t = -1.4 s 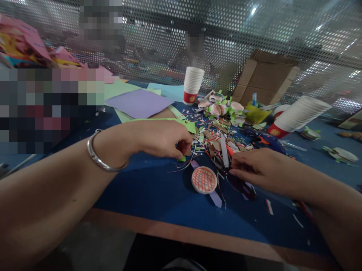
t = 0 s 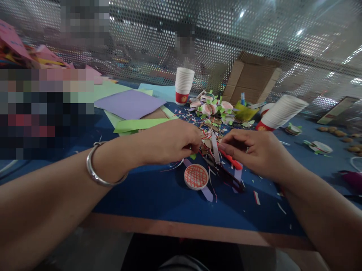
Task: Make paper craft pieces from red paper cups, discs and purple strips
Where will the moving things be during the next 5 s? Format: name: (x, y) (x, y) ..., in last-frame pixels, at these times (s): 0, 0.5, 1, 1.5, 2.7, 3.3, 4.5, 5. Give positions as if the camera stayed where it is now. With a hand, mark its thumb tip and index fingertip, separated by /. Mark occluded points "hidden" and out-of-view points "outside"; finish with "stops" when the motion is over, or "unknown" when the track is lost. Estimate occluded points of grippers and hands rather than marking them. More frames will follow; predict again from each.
red-checked paper cup disc with purple strip: (196, 177) (196, 177) (198, 179) (198, 158) (185, 131) (186, 135) stops
blue hot glue gun: (260, 139) (260, 139) (260, 139) hidden (262, 112) (252, 130) (252, 133) (254, 136)
left hand: (190, 148)/(192, 156) (203, 178)/(193, 171) (196, 187)/(204, 168) (209, 162)/(202, 156) (182, 128)/(184, 126) (185, 132)/(183, 132) stops
right hand: (220, 146)/(222, 151) (263, 145)/(267, 149) (268, 142)/(272, 148) unknown

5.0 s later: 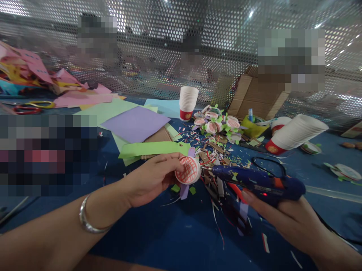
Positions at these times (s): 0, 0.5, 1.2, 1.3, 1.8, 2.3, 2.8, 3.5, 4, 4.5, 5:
red-checked paper cup disc with purple strip: (188, 170) (189, 166) (189, 167) (189, 167) (188, 167) (180, 158) stops
blue hot glue gun: (263, 185) (267, 190) (267, 195) (267, 195) (265, 194) (285, 159) (274, 163) (271, 170) stops
left hand: (187, 171)/(186, 172) (185, 170)/(185, 168) (186, 171)/(187, 170) (185, 171)/(186, 169) (187, 169)/(183, 171) (180, 151)/(181, 161) (177, 150)/(171, 164) (177, 153)/(174, 160) stops
right hand: (243, 199)/(239, 202) (246, 206)/(240, 196) (253, 208)/(236, 184) (251, 206)/(235, 185) (246, 204)/(236, 197) (259, 163)/(273, 182) (266, 160)/(273, 174) (202, 187)/(196, 190) (198, 191)/(194, 193) (195, 195)/(190, 195) (199, 192)/(191, 195)

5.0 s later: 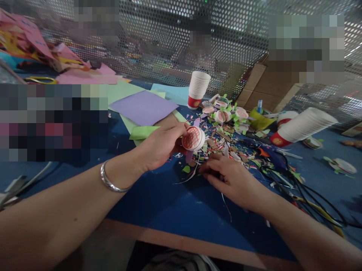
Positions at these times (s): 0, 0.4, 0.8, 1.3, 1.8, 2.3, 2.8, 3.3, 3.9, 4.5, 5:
red-checked paper cup disc with purple strip: (193, 139) (201, 157) (204, 156) (202, 151) (203, 151) (202, 152) (205, 161) (206, 162) (208, 162) (211, 162) (210, 155)
small green paper cutout: hidden hidden hidden hidden (215, 158) (224, 160) (219, 162) (219, 161) (221, 156) (222, 151) (224, 146)
left hand: (191, 134)/(190, 139) (198, 151)/(204, 157) (199, 151)/(206, 153) (197, 145)/(205, 149) (198, 147)/(207, 149) (198, 149)/(201, 147) (203, 155)/(205, 155) (205, 157)/(206, 157) (213, 159)/(207, 158) (214, 159)/(209, 158) (210, 152)/(210, 154)
right hand: (208, 173)/(201, 176) (215, 159)/(214, 165) (216, 160)/(214, 164) (215, 164)/(212, 164) (219, 162)/(215, 163) (227, 158)/(228, 165) (224, 163)/(227, 170) (224, 162)/(227, 171) (222, 157)/(223, 168) (224, 155)/(223, 167) (240, 142)/(236, 152)

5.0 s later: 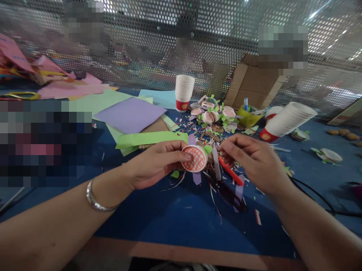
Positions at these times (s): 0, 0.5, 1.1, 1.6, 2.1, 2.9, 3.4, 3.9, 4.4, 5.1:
red-checked paper cup disc with purple strip: (194, 159) (187, 152) (181, 142) (168, 130) (169, 132) (170, 137) (178, 145) (181, 148) (183, 148) (183, 145)
small green paper cutout: (208, 149) (191, 137) (184, 127) (169, 117) (171, 118) (172, 121) (181, 130) (183, 132) (184, 132) (183, 129)
small green paper cutout: hidden hidden hidden hidden hidden (186, 155) (192, 143) (193, 145) (194, 143) (197, 138)
left hand: (194, 156)/(194, 158) (187, 154)/(189, 151) (179, 144)/(183, 139) (167, 132)/(169, 126) (168, 133)/(171, 124) (170, 137)/(171, 132) (179, 145)/(176, 145) (182, 150)/(182, 146) (185, 149)/(186, 147) (185, 146)/(183, 143)
right hand: (222, 144)/(221, 154) (259, 147)/(263, 151) (243, 143)/(247, 147) (178, 173)/(178, 172) (178, 171)/(178, 174) (187, 151)/(190, 154) (195, 139)/(198, 147) (193, 142)/(197, 150) (192, 140)/(197, 149) (199, 132)/(201, 148)

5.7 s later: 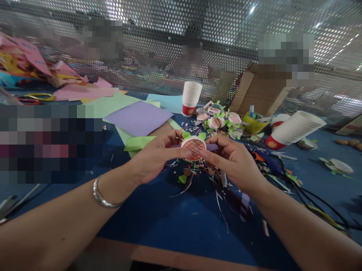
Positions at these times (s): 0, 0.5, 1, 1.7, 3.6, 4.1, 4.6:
red-checked paper cup disc with purple strip: (193, 149) (190, 161) (185, 144) (192, 147) (197, 160) stops
blue hot glue gun: (270, 161) (270, 161) (270, 161) (283, 147) (270, 157) stops
small green paper cutout: (186, 135) (184, 143) hidden hidden hidden hidden hidden
small green paper cutout: (202, 136) (192, 146) (188, 141) (181, 136) (189, 148) stops
left hand: (196, 152)/(191, 141) (200, 162)/(191, 160) (192, 143)/(186, 142) (197, 152)/(189, 145) (204, 164)/(192, 158) stops
right hand: (200, 156)/(203, 149) (207, 157)/(207, 156) (262, 158)/(269, 158) (280, 147)/(281, 143) (249, 175)/(239, 168) (250, 175)/(242, 170) unknown

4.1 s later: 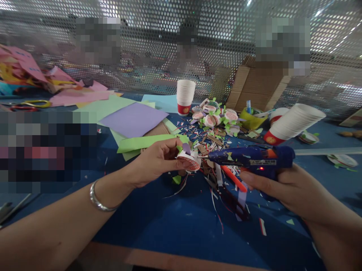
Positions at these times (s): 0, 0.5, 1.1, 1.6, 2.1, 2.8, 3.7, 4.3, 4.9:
red-checked paper cup disc with purple strip: (188, 160) (189, 160) (189, 159) (187, 157) (187, 158) (187, 159) (183, 151) (180, 149) (179, 149)
blue hot glue gun: (257, 158) (259, 156) (260, 154) (263, 156) (264, 158) (266, 158) (270, 144) (265, 150) (258, 159)
left hand: (194, 164)/(186, 159) (194, 165)/(186, 158) (194, 164)/(184, 156) (192, 162)/(182, 153) (194, 163)/(184, 155) (194, 164)/(184, 156) (186, 156)/(185, 151) (182, 146)/(183, 146) (181, 143)/(183, 142)

